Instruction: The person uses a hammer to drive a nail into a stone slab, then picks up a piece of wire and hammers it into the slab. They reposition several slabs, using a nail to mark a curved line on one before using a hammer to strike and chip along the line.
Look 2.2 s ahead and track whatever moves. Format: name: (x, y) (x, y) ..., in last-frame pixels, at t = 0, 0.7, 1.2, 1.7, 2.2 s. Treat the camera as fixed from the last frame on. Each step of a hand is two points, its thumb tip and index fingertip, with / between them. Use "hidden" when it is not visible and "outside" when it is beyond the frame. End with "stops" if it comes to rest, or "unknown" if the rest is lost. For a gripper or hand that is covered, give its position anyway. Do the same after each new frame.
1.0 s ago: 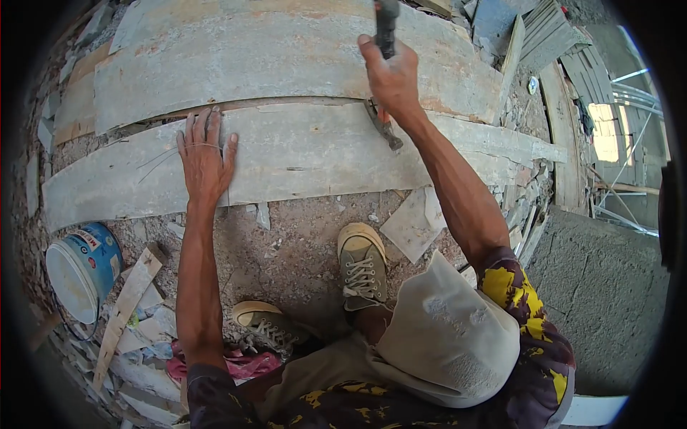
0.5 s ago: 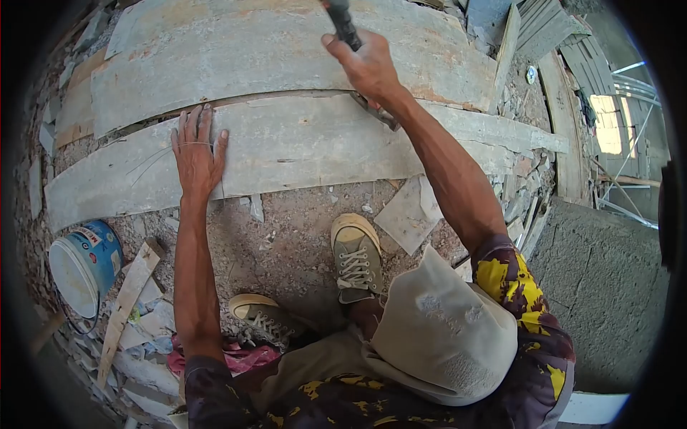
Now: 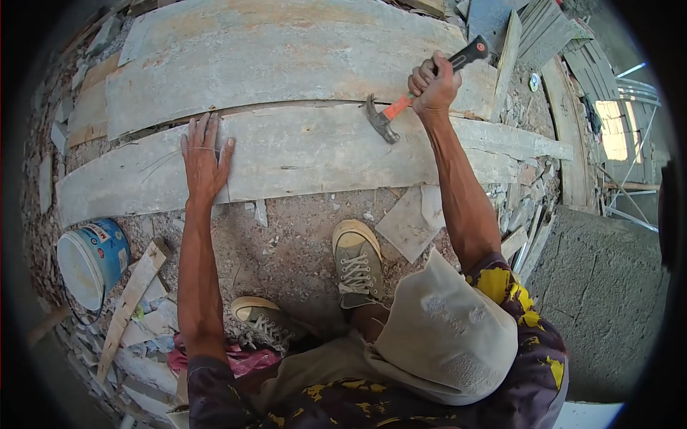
claw hammer with orange and black handle: (423, 88) (363, 72) (386, 70) (440, 96) (428, 110)
thin bent metal wire: (175, 152) (271, 132) (281, 122) (296, 112) (289, 118)
left hand: (228, 141)/(212, 117) (341, 119)/(343, 100) (347, 108)/(349, 90) (361, 114)/(371, 96) (365, 109)/(367, 104)
right hand: (429, 55)/(429, 79) (346, 29)/(356, 50) (369, 37)/(372, 52) (453, 65)/(446, 86) (421, 80)/(427, 103)

